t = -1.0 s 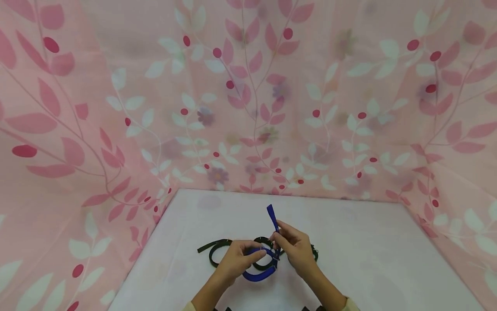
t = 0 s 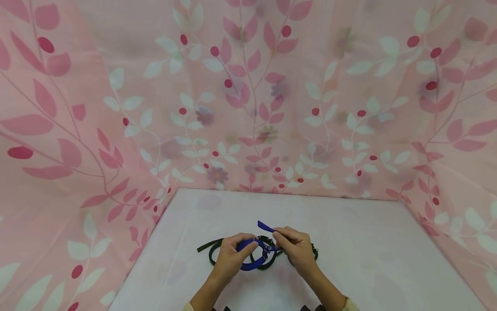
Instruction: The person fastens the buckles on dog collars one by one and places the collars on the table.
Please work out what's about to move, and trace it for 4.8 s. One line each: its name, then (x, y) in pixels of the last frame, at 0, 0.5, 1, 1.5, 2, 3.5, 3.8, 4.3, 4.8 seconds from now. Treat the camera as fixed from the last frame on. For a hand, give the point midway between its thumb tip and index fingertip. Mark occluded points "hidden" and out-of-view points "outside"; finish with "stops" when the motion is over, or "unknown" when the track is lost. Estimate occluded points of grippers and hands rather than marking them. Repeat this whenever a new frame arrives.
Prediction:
right hand: (272, 235) (272, 236) (273, 236) (274, 238) (268, 245) (262, 248) (258, 243) (263, 247) (263, 246)

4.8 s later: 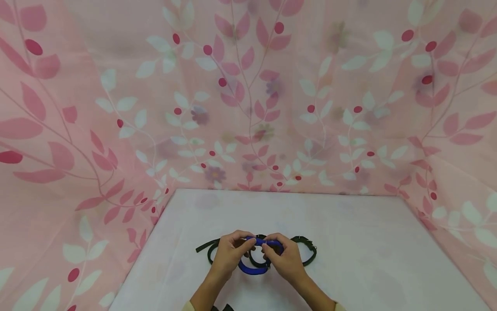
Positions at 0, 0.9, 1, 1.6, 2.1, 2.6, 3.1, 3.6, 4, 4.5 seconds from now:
blue dog collar: (254, 257) (262, 252) (263, 253) (264, 254) (265, 255) (267, 250) (261, 248) (258, 241) (257, 238) (267, 252)
left hand: (254, 239) (238, 229) (238, 230) (239, 231) (238, 229) (257, 245) (257, 246) (252, 240) (251, 237) (249, 233)
right hand: (261, 245) (265, 245) (265, 245) (263, 247) (265, 245) (273, 238) (272, 235) (275, 230) (268, 238) (276, 241)

